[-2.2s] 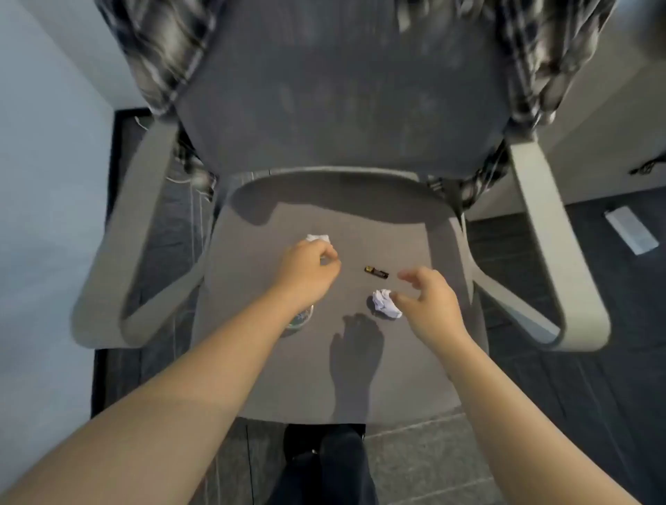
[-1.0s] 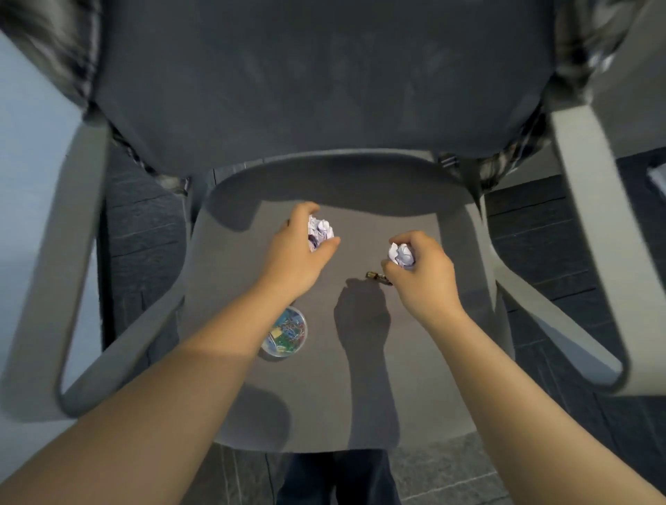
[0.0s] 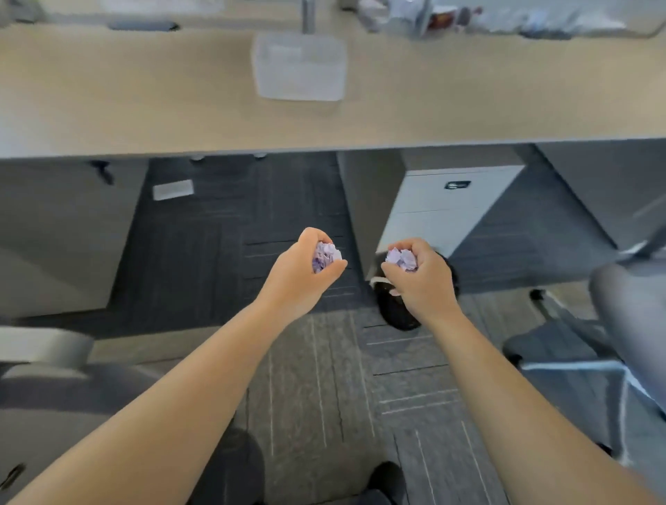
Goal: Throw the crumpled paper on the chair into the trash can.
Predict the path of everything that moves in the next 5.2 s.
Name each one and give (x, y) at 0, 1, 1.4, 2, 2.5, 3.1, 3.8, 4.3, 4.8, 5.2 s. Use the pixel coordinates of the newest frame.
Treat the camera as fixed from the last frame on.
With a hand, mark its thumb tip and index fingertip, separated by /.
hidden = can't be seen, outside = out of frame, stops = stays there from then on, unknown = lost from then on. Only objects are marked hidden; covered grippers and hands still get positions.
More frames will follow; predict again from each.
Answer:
crumpled paper ball: (326, 256) (425, 257) stops
crumpled paper ball: (402, 259) (498, 251) (461, 248) hidden hidden hidden hidden hidden hidden hidden
left hand: (341, 255)/(333, 247) (462, 231)/(443, 221) (440, 220)/(437, 221) (610, 203)/(611, 205) outside outside outside outside outside outside
right hand: (384, 261)/(384, 251) (489, 246)/(495, 241) (463, 240)/(476, 237) (654, 247)/(656, 244) outside outside outside outside outside outside

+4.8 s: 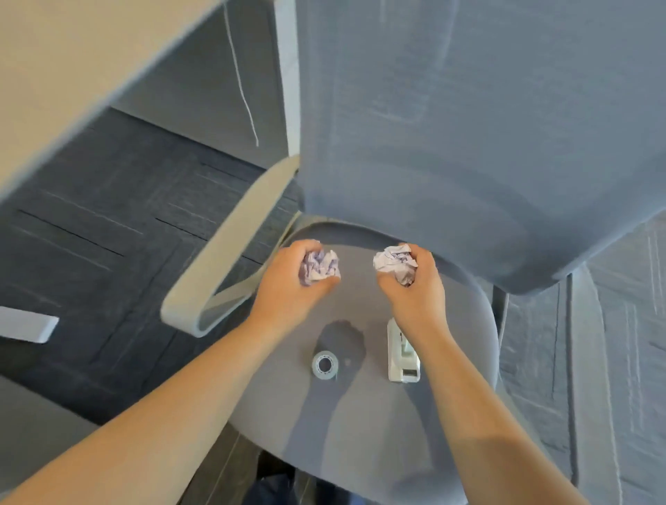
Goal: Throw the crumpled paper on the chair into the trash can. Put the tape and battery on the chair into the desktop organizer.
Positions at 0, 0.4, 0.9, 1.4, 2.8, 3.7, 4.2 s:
crumpled paper ball: (319, 267) (15, 408) outside outside hidden hidden hidden
crumpled paper ball: (395, 263) (177, 313) outside hidden hidden hidden hidden
left hand: (337, 276)/(321, 242) (57, 402)/outside unknown
right hand: (380, 271)/(392, 243) (135, 349)/(164, 303) outside outside unknown

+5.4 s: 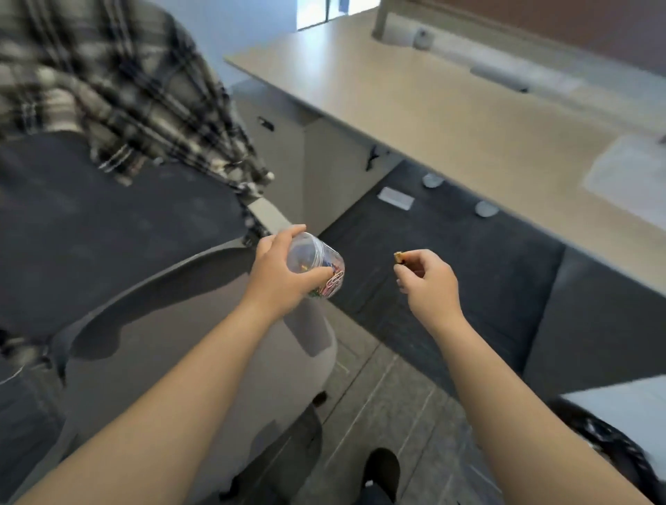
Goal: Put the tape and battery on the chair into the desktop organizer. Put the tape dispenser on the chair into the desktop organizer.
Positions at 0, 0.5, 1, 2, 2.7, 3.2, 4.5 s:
clear jar of paper clips: (316, 264) (623, 196) outside outside outside stops
black and gold battery: (402, 259) outside outside outside (657, 169) hidden hidden
left hand: (337, 268)/(312, 222) (653, 202)/(608, 148) outside outside (645, 136)/(643, 136) outside unknown
right hand: (394, 261)/(392, 259) outside outside outside outside outside unknown

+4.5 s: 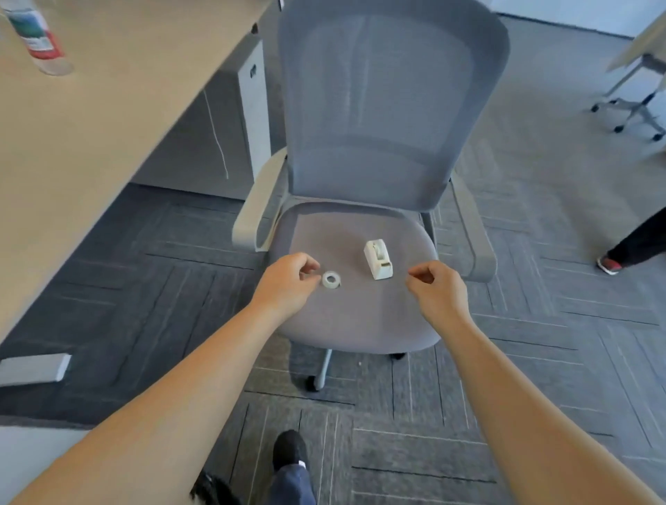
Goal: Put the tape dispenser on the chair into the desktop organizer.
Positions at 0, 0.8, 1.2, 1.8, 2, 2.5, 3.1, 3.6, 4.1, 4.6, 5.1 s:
small roll of clear tape: (331, 279) (333, 283) (337, 261) (265, 187) (181, 167) hidden hidden hidden hidden hidden hidden
white tape dispenser: (379, 258) (377, 255) (376, 254) (328, 184) (260, 161) outside hidden hidden hidden hidden hidden
left hand: (319, 269)/(319, 262) (337, 288)/(333, 269) (341, 261)/(338, 253) (274, 188)/(273, 175) (199, 169)/(193, 151) unknown
right hand: (410, 274)/(408, 266) (375, 259)/(389, 253) (371, 255)/(384, 251) (322, 182)/(336, 166) (253, 158)/(264, 135) outside unknown

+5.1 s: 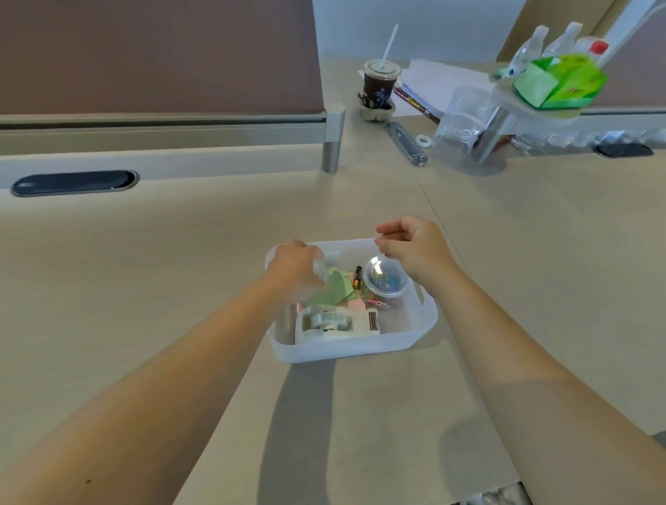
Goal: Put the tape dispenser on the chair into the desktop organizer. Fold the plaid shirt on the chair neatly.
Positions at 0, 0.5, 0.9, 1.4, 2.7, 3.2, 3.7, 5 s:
small roll of clear tape: (317, 271) (299, 291) hidden hidden hidden hidden hidden hidden
left hand: (322, 275)/(322, 247) (255, 229)/(261, 224) outside unknown
right hand: (378, 241)/(372, 229) (326, 232)/(324, 231) (32, 384)/(11, 414) unknown

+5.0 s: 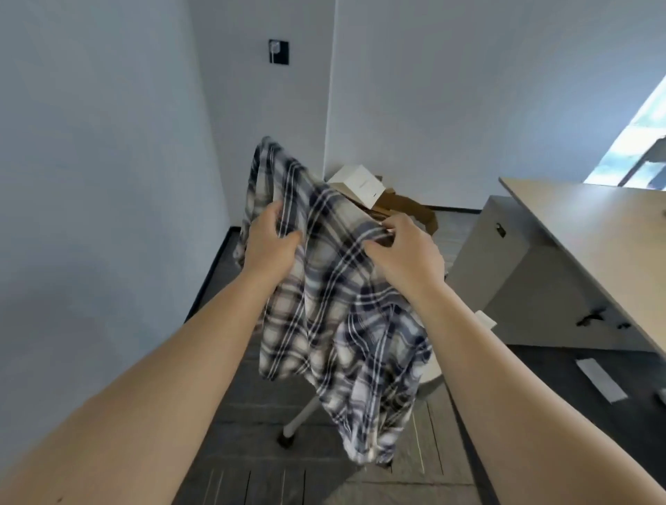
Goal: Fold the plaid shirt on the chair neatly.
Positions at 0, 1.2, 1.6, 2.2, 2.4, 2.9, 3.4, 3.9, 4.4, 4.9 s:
gray office chair with plaid shirt: (338, 302) (346, 307) (403, 348) (487, 390) (509, 393) (565, 397) (633, 418) (658, 422) (665, 432) (665, 432)
left hand: (300, 226)/(281, 195) (345, 218)/(338, 187) (425, 249)/(419, 214) (541, 212)/(501, 233) (571, 220)/(531, 240) (654, 241)/(611, 252) outside outside outside unknown
right hand: (364, 236)/(379, 225) (361, 247)/(403, 270) (446, 287)/(499, 326) (547, 304)/(610, 362) (580, 302)/(649, 356) outside outside outside outside unknown

